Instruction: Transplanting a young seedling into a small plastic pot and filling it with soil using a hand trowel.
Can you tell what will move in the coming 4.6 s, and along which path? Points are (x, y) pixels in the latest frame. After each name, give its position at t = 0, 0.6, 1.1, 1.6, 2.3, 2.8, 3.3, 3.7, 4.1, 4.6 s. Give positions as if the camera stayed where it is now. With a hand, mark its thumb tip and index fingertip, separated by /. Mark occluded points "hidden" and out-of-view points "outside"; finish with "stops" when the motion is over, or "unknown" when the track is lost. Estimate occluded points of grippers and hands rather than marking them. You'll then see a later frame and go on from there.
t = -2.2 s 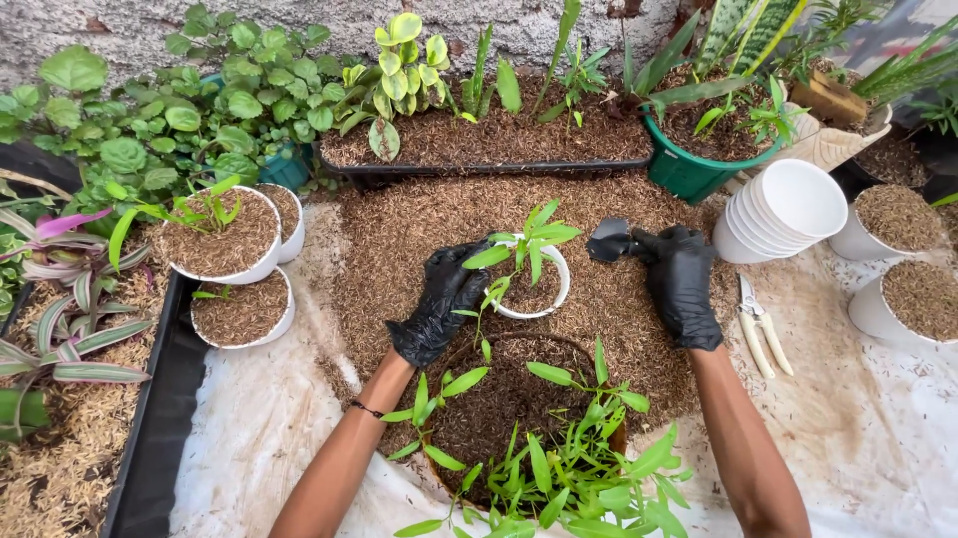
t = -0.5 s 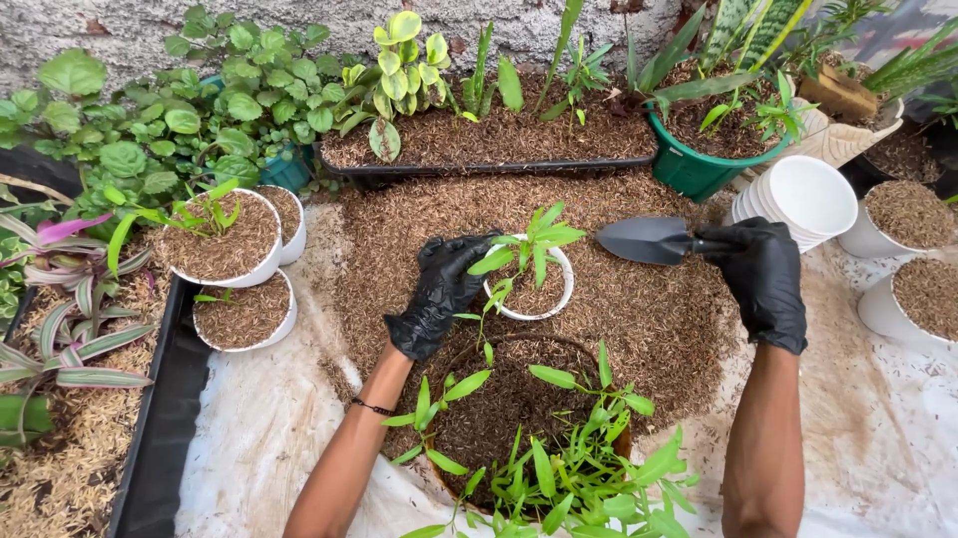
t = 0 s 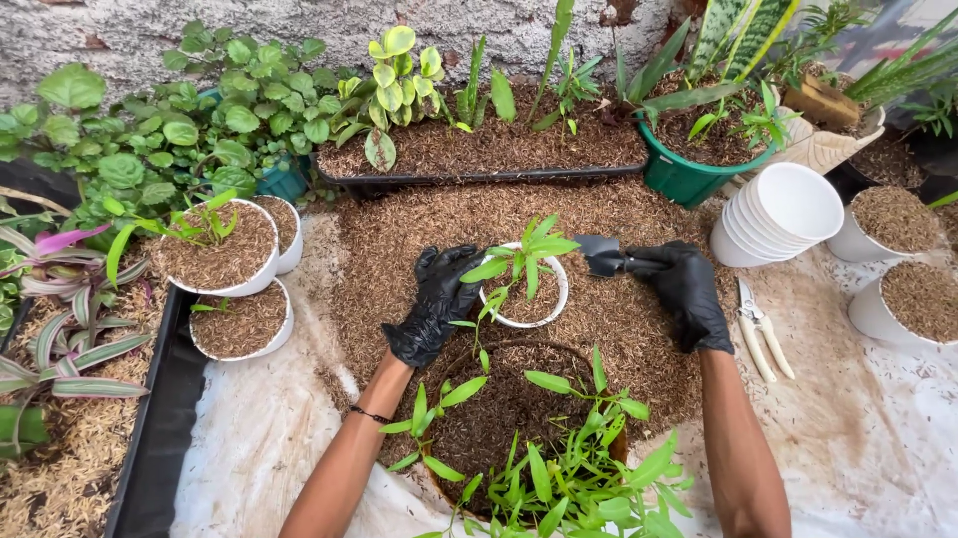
metal hand trowel with black handle: (611, 257) (605, 243) (583, 299) (601, 253) (584, 290) (615, 243) (646, 243) (636, 231) (648, 233) (627, 234)
left hand: (484, 278)/(487, 258) (478, 276)/(488, 277) (488, 268)/(490, 238) (490, 271)/(491, 265) (500, 287)/(498, 246) (496, 278)/(492, 254) (506, 289)/(501, 261) (512, 287)/(504, 253) (507, 285)/(509, 265) (504, 288)/(508, 266)
right hand: (628, 277)/(631, 252) (631, 258)/(632, 230) (622, 301)/(615, 276) (637, 265)/(640, 239) (630, 294)/(623, 268) (643, 274)/(637, 266) (574, 248)/(581, 247) (582, 245)/(583, 237) (569, 252)/(573, 241) (559, 274)/(568, 266)

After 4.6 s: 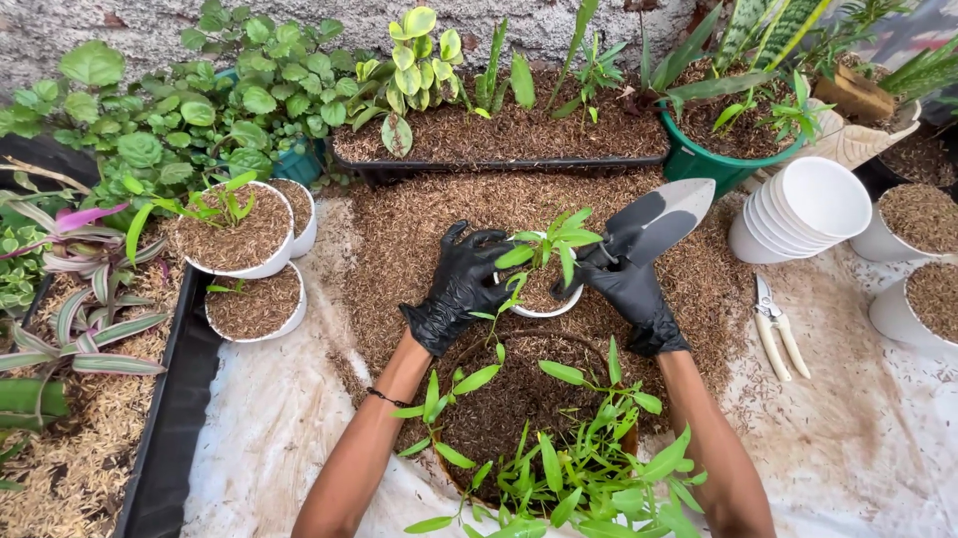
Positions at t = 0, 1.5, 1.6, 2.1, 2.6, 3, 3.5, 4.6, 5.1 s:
metal hand trowel with black handle: (650, 227) (654, 255) (657, 253) (663, 246) (639, 215) (666, 238) (673, 205) (632, 224) (625, 261)
left hand: (521, 278)/(525, 257) (527, 281)/(523, 254) (528, 278)/(522, 248) (529, 278)/(526, 232) (528, 276)/(523, 215) (533, 278)/(527, 228) (524, 279)/(523, 234) stops
right hand: (578, 266)/(587, 258) (593, 266)/(579, 262) (590, 264)/(589, 256) (575, 238)/(582, 242) (567, 232)/(579, 218) (576, 245)/(583, 239) (594, 231)/(597, 230) (588, 270)/(590, 253) (579, 275)/(562, 268)

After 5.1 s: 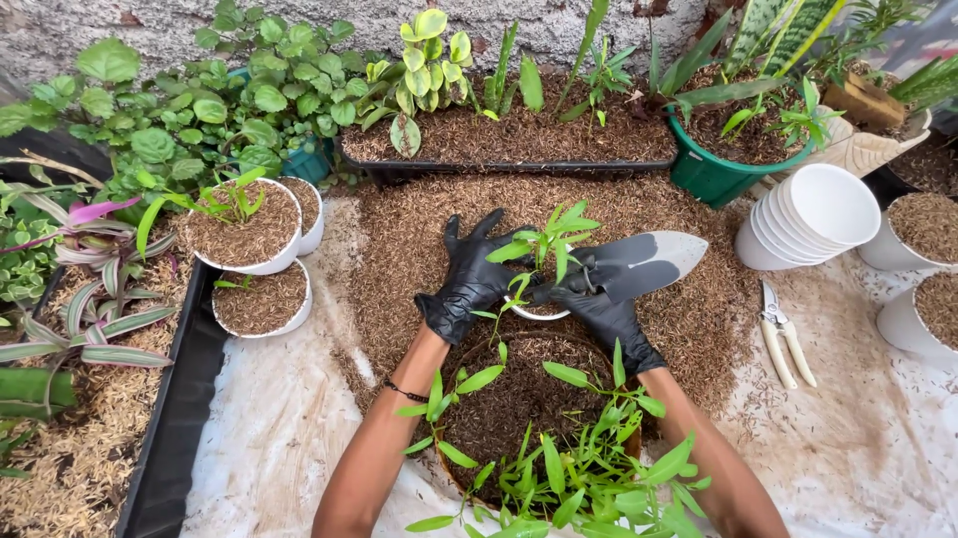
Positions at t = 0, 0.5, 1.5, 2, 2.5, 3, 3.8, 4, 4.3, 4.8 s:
metal hand trowel with black handle: (632, 265) (685, 254) (624, 212) (656, 225) (665, 233) (655, 231) (655, 232) (644, 234) (657, 232) (681, 231)
left hand: (531, 279)/(526, 233) (530, 278)/(528, 228) (522, 260)/(506, 251) (526, 263)/(514, 252) (522, 257)/(508, 243) (530, 274)/(531, 253) (529, 304)/(525, 281) (532, 319)/(528, 283) stops
right hand: (585, 278)/(568, 270) (584, 273)/(596, 247) (568, 240)/(580, 212) (594, 237)/(590, 221) (587, 235)/(594, 220) (592, 256)/(600, 242) (603, 261)/(602, 243) (620, 253)/(592, 252) (625, 245)/(599, 238) (597, 244)/(606, 223)

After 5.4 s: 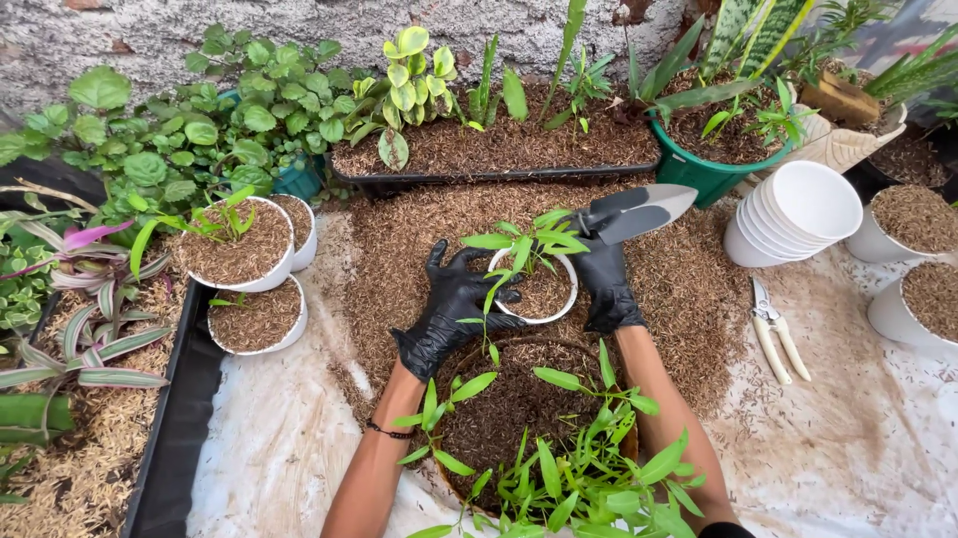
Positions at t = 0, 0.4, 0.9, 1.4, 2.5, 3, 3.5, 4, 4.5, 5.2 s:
metal hand trowel with black handle: (629, 215) (630, 207) (634, 233) (629, 242) (685, 255) (628, 256) (619, 245) (594, 293) (598, 242) (607, 274)
left hand: (522, 320)/(513, 289) (524, 322)/(517, 293) (512, 270)/(498, 250) (486, 273)/(481, 260) (492, 272)/(491, 254) (494, 271)/(493, 253) (475, 265)/(479, 242) (468, 266)/(473, 246) (499, 274)/(488, 256) (508, 282)/(499, 258)
right hand: (577, 232)/(574, 212) (557, 233)/(565, 216) (573, 260)/(574, 252) (616, 275)/(609, 280) (709, 276)/(709, 256) (642, 279)/(642, 251) (642, 272)/(639, 238) (631, 307)/(614, 275) (631, 261)/(633, 237) (645, 280)/(637, 251)

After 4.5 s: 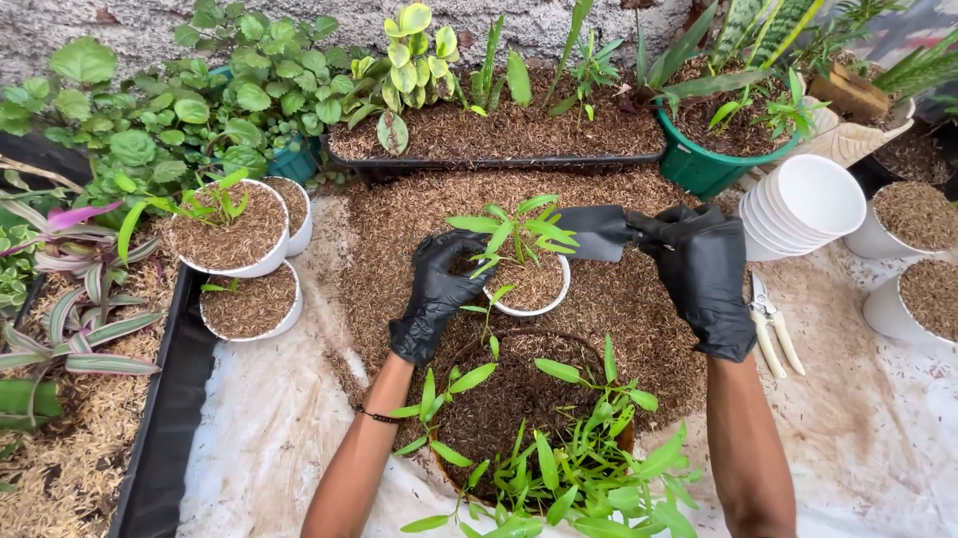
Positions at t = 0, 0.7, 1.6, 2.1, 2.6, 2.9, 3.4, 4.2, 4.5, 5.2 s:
metal hand trowel with black handle: (602, 233) (610, 266) (604, 262) (641, 224) (637, 213) (629, 202) (626, 207) (633, 226) (631, 235) (636, 247)
left hand: (499, 264)/(488, 245) (507, 272)/(499, 248) (515, 268)/(503, 247) (526, 276)/(516, 254) (522, 275)/(517, 258) (520, 275)/(519, 258) (521, 278)/(522, 255) (521, 275)/(522, 255) (517, 274)/(516, 256) (518, 272)/(512, 254)
right hand: (634, 254)/(637, 229) (648, 273)/(641, 244) (642, 274)/(639, 244) (615, 266)/(607, 264) (567, 241)/(564, 226) (570, 218)/(560, 207) (585, 209)/(559, 213) (563, 257)/(570, 253) (563, 264)/(567, 256) (607, 252)/(577, 243)

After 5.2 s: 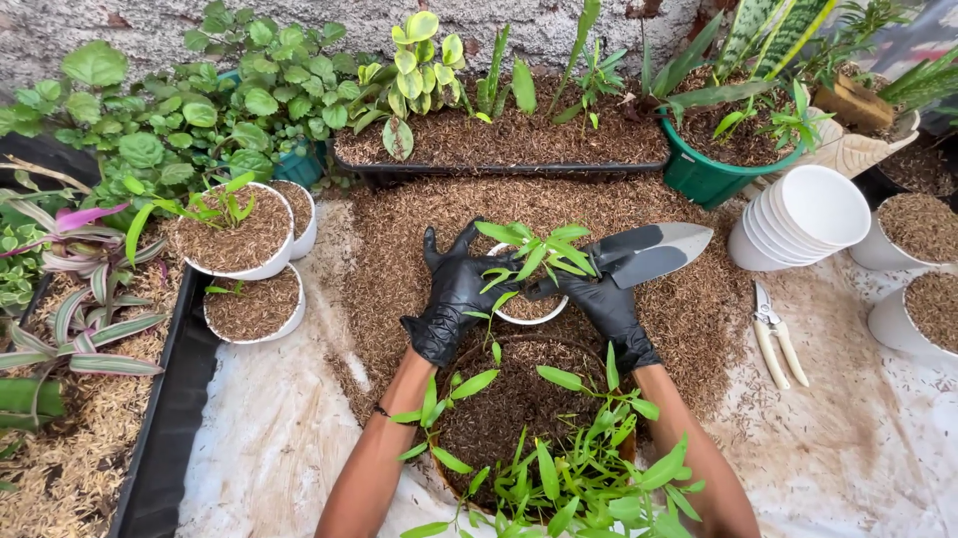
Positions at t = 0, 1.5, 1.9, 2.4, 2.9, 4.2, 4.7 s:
metal hand trowel with black handle: (639, 256) (658, 227) (658, 237) (641, 226) (624, 238) (655, 238) (627, 226)
left hand: (521, 280)/(515, 261) (524, 286)/(519, 267) (523, 284)/(520, 260) (523, 288)/(522, 263) (523, 283)/(517, 264) (526, 287)/(523, 266) (515, 256)/(498, 249)
right hand: (610, 261)/(580, 251) (592, 241)/(587, 225) (572, 243)/(575, 233) (566, 266)/(576, 258) (559, 289)/(563, 258) (571, 252)/(576, 236) (558, 247)/(564, 225)

